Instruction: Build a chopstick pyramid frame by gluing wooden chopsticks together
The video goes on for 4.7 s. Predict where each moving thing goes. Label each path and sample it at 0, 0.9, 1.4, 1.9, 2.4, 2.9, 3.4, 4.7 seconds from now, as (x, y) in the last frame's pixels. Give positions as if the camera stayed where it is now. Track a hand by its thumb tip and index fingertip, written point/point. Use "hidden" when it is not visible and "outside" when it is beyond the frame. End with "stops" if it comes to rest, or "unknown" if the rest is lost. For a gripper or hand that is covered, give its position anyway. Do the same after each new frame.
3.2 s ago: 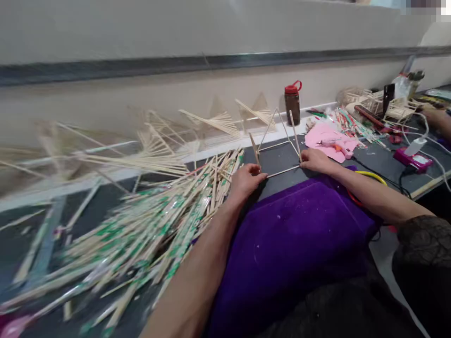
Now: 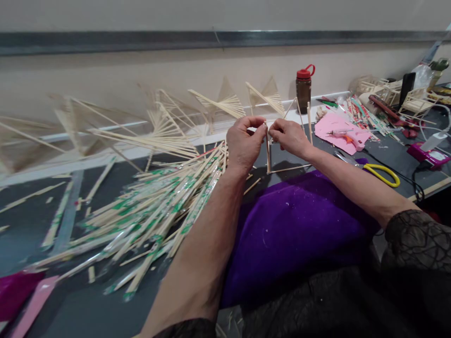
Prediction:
wooden chopstick pyramid frame: (288, 152) (285, 144) (288, 150) (289, 145) (288, 143) (288, 141) (287, 141) (287, 144)
left hand: (263, 127)/(264, 122) (258, 128)/(256, 123) (266, 138)/(263, 133) (264, 138)/(261, 133) (258, 131)/(253, 121) (261, 127)/(259, 114) (262, 125)/(263, 119) (263, 124)/(263, 120)
right hand: (270, 130)/(269, 137) (299, 161)/(300, 168) (271, 142)/(268, 132) (300, 201)/(304, 203) (313, 116)/(313, 97) (306, 123)/(299, 123) (303, 129)/(297, 134) (294, 130)/(289, 133)

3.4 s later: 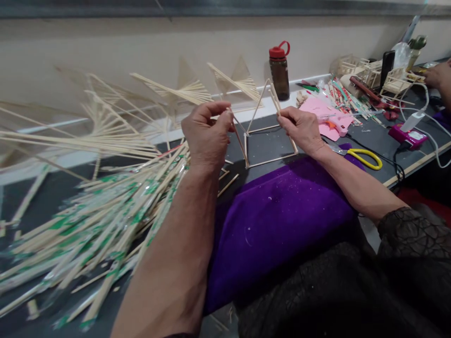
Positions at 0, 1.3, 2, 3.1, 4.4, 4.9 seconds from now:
wooden chopstick pyramid frame: (265, 131) (265, 134) (265, 138) (262, 142) (264, 142) (267, 135)
left hand: (231, 113)/(231, 106) (232, 113)/(232, 108) (235, 109)/(233, 109) (238, 117)/(235, 109) (241, 113)/(235, 110) (241, 114)/(240, 111)
right hand: (280, 117)/(274, 122) (270, 117)/(265, 121) (265, 120)/(261, 124) (260, 125)/(257, 129) (259, 125)/(257, 129) (270, 111)/(263, 115)

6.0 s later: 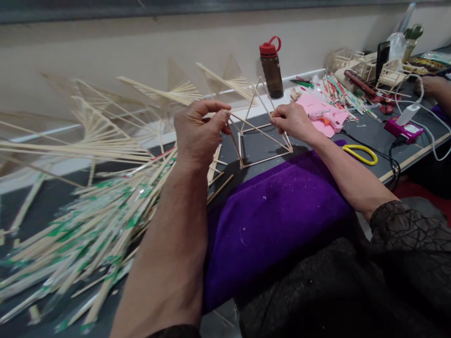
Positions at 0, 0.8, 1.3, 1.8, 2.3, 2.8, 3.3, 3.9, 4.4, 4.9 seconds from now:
pink hot glue gun: (324, 116) (324, 116) (324, 116) (324, 116) (324, 116) (324, 116) (324, 116) (323, 117) (332, 87) (290, 92)
right hand: (274, 120)/(270, 126) (280, 118)/(279, 125) (282, 117)/(280, 125) (281, 118)/(280, 125) (278, 119)/(276, 126) (279, 122)/(279, 126) (325, 99)/(320, 106) (331, 126)/(333, 125) (337, 87)/(335, 95) (285, 91)/(282, 103)

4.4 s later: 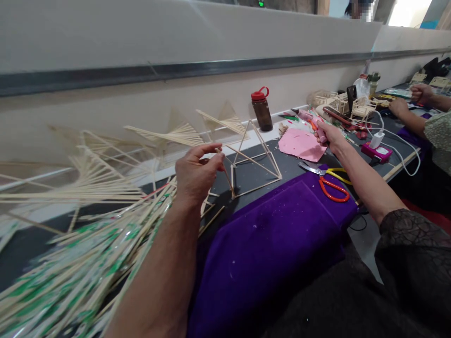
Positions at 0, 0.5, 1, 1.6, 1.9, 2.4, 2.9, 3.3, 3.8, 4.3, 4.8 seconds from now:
pink hot glue gun: (311, 122) (272, 135) (255, 144) (252, 142) stops
right hand: (315, 122)/(315, 128) (268, 136)/(268, 142) (241, 147)/(251, 156) (239, 147)/(246, 149) (239, 146)/(245, 150) (239, 147)/(244, 149) (237, 146)/(246, 151) (240, 150)/(248, 154) stops

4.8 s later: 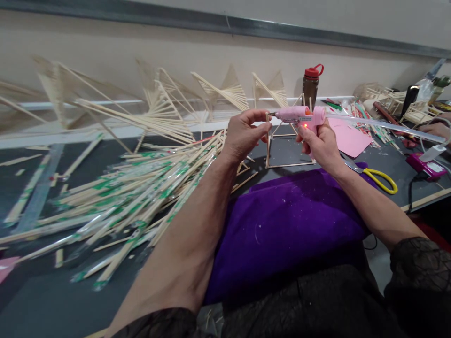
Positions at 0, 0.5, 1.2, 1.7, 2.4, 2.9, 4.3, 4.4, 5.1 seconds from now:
pink hot glue gun: (304, 116) (309, 113) (305, 117) (337, 94) (353, 137) (350, 141) stops
right hand: (294, 123)/(298, 124) (297, 118)/(299, 118) (294, 120)/(295, 126) (331, 91)/(327, 104) (351, 135)/(350, 137) (354, 135)/(359, 138) (277, 125)/(274, 128) stops

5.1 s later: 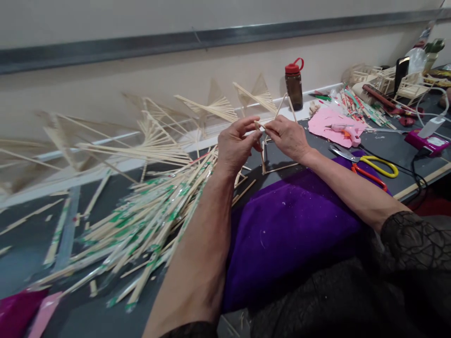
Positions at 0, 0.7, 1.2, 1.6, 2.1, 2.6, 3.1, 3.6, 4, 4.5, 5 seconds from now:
left hand: (261, 133)/(259, 118) (262, 133)/(261, 120) (263, 133)/(261, 120) (258, 121)/(262, 121) (255, 123)/(259, 119) (256, 124)/(258, 117) (255, 124)/(254, 117) (257, 123)/(251, 107) (256, 121)/(254, 115) (247, 119)/(246, 118) (201, 85)/(216, 110)
right hand: (264, 128)/(263, 132) (262, 128)/(262, 132) (263, 128)/(263, 131) (263, 129)/(264, 134) (264, 129)/(263, 132) (264, 129)/(263, 132) (265, 129)/(263, 133) (264, 129)/(263, 135) (264, 129)/(264, 135) (267, 130)/(264, 133) (282, 104)/(271, 103)

